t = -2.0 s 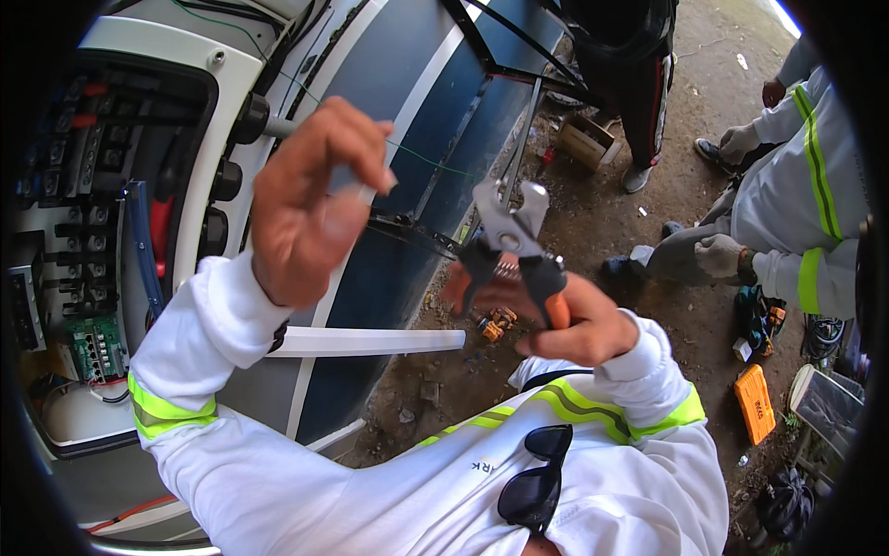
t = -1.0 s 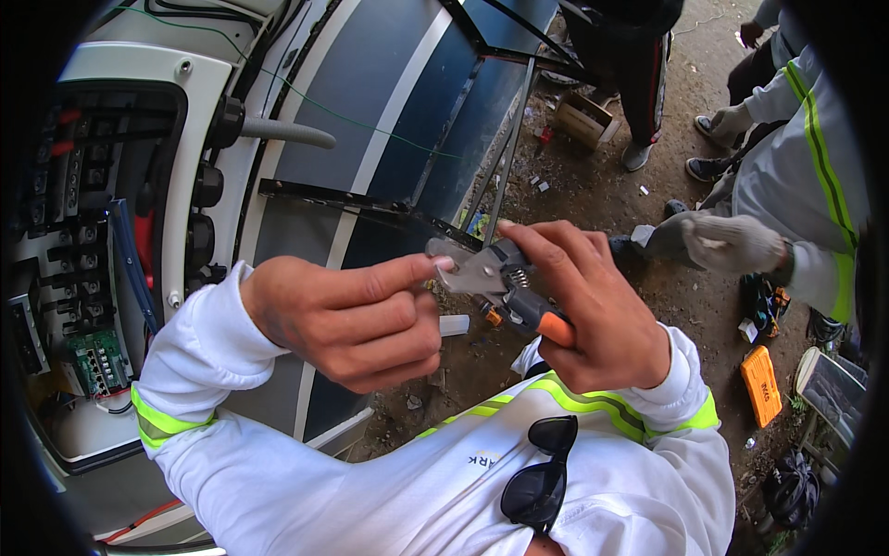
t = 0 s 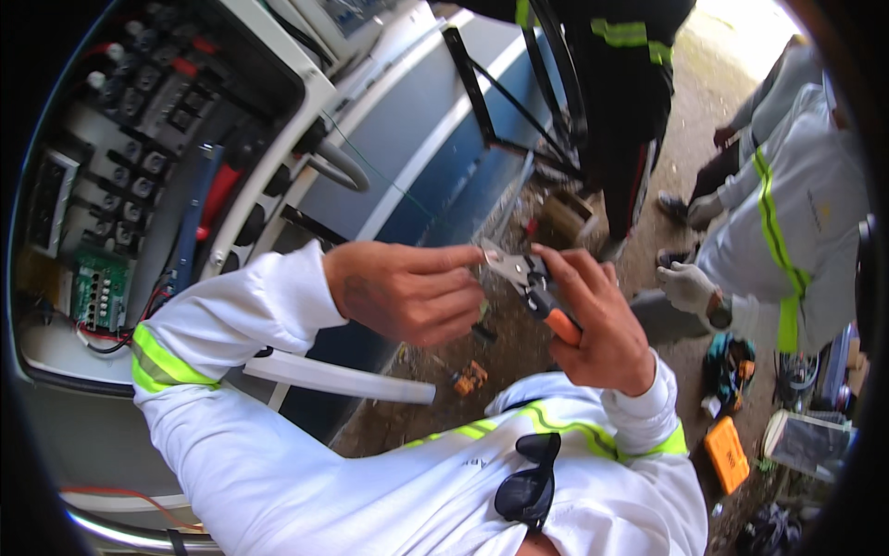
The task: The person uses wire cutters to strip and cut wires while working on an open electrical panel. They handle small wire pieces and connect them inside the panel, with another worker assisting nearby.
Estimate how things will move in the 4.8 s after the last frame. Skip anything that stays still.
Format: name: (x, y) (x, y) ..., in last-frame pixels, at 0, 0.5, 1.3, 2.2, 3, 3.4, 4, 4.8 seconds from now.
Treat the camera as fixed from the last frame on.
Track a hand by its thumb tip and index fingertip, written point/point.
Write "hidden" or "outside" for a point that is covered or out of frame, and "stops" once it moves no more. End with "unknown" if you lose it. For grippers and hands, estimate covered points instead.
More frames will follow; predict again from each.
wire cutters with black and orange handles: (531, 281) (515, 292) (494, 440) (616, 394) (707, 396) (655, 477) (714, 448) (691, 501)
left hand: (455, 301)/(450, 293) (433, 310)/(430, 304) (507, 487)/(496, 489) outside outside outside outside outside
right hand: (556, 329)/(544, 249) (538, 330)/(536, 266) (519, 468)/(509, 454) (622, 408)/(631, 389) (697, 397)/(703, 392) (663, 484)/(663, 469) (711, 458)/(716, 448) (688, 514)/(695, 499)

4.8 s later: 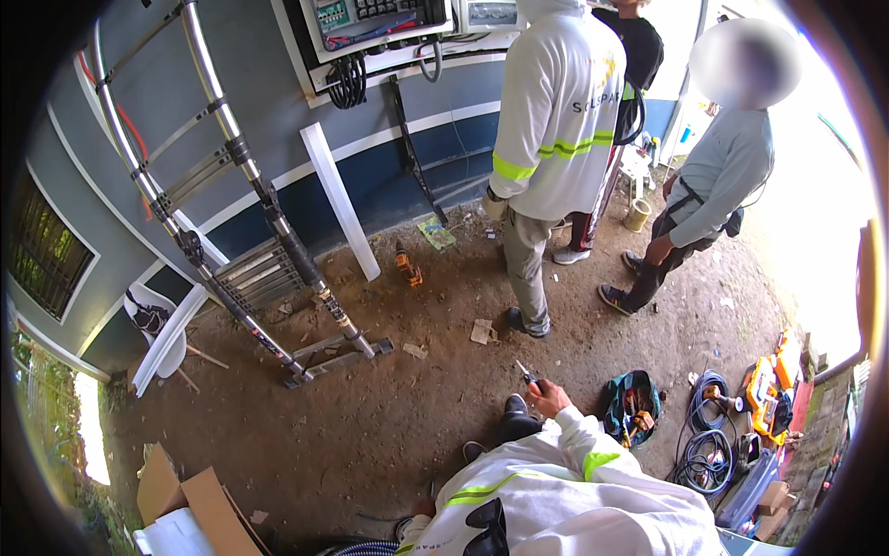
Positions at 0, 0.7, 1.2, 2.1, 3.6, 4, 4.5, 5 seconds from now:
wire cutters with black and orange handles: (532, 384) (481, 330) (518, 274) (462, 213) (406, 227) (410, 217) stops
left hand: (436, 497)/(431, 496) (420, 351)/(423, 351) (472, 249)/(462, 246) (398, 179)/(388, 174) (389, 229)/(372, 225) (382, 226)/(371, 231) (377, 235)/(371, 235) (370, 230)/(371, 229)
right hand: (525, 394)/(538, 393) (479, 338)/(486, 350) (519, 284)/(518, 294) (464, 217)/(454, 234) (418, 246)/(414, 205) (424, 240)/(416, 191) (428, 239)/(421, 192) (428, 238)/(423, 199)

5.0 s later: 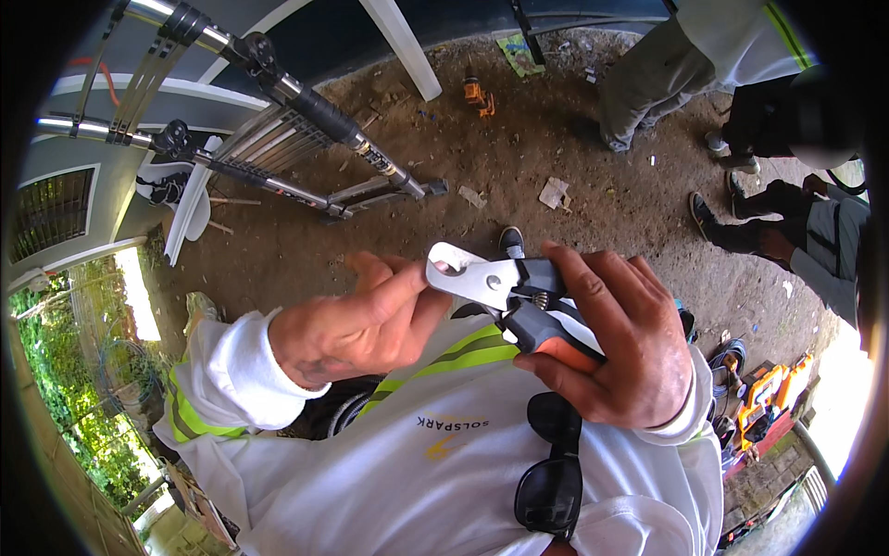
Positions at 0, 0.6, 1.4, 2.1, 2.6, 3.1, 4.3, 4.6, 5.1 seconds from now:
wire cutters with black and orange handles: (520, 295) (529, 314) (525, 327) (534, 312) hidden hidden hidden hidden hidden
left hand: (416, 284)/(420, 253) (414, 286)/(429, 264) (416, 293)/(454, 269) (395, 253)/(396, 246) (457, 229)/(449, 220) (524, 201)/(506, 180) (528, 14)/(527, 14) unknown
right hand: (534, 361)/(554, 242) (546, 403)/(559, 261) (544, 402)/(560, 264) (582, 325)/(589, 263) (675, 161)/(669, 148) (535, 215)/(532, 194) (646, 124)/(629, 133) (694, 108)/(684, 111) (692, 173)/(692, 172)

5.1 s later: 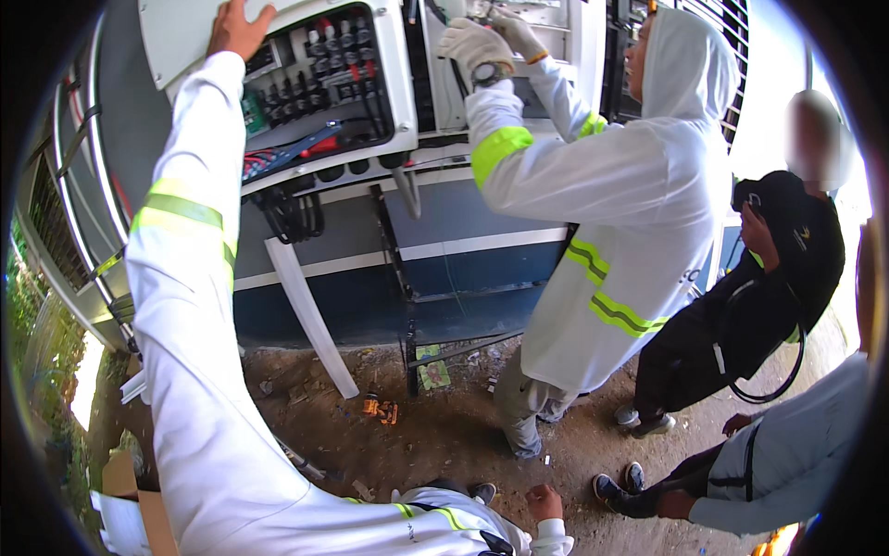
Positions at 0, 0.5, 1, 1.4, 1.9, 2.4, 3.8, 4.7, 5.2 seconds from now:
left hand: (271, 6)/outside outside outside outside (308, 16)/outside (309, 23)/outside (303, 19)/outside stops
right hand: (529, 495)/(532, 492) (533, 534)/(544, 528) (538, 520)/(549, 516) (554, 502)/(562, 498) (585, 492)/(591, 487) (583, 479)/(589, 478) (519, 536)/(521, 536) stops

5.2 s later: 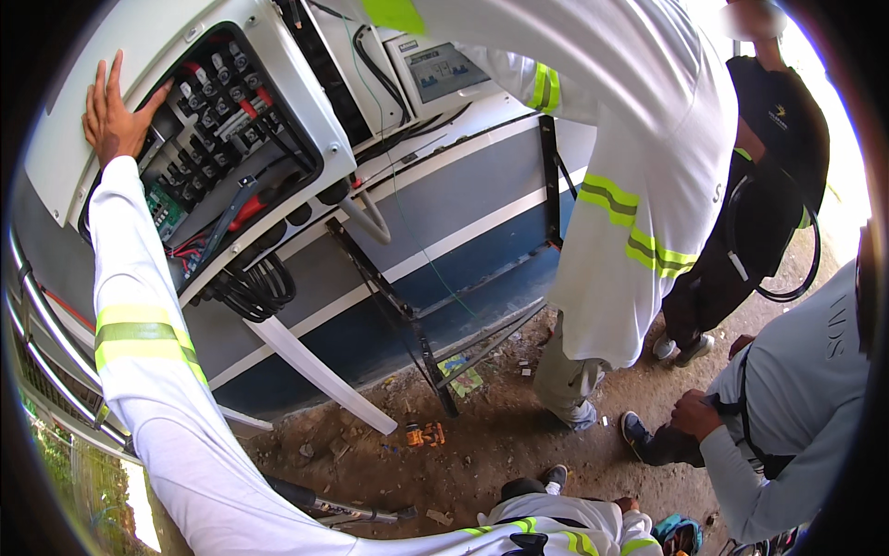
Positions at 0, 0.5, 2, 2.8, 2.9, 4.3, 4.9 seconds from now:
left hand: (166, 77)/(121, 50) (154, 82)/(120, 49) (153, 82)/(120, 50) (142, 105)/(119, 51) (152, 106)/(121, 58) (226, 175)/(225, 191) (227, 177)/(226, 185)
right hand: (606, 510)/(608, 507) (606, 513)/(607, 510) (606, 511)/(607, 506) (611, 508)/(612, 506) (611, 506)/(611, 503) (619, 505)/(623, 503) (609, 489)/(607, 485)

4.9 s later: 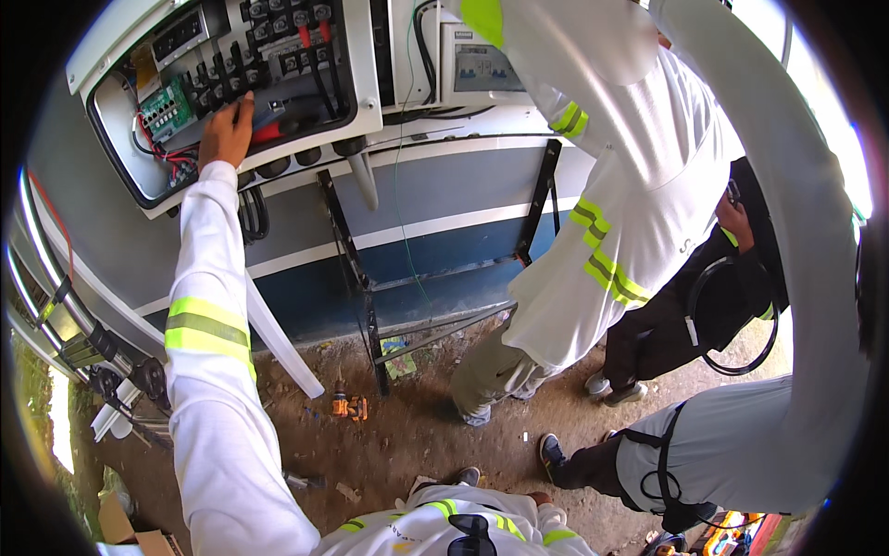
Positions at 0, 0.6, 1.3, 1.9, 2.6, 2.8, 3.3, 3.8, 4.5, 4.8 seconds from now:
right hand: (520, 500)/(518, 496) (522, 508)/(521, 503) (519, 514)/(520, 509) (523, 517)/(524, 513) stops

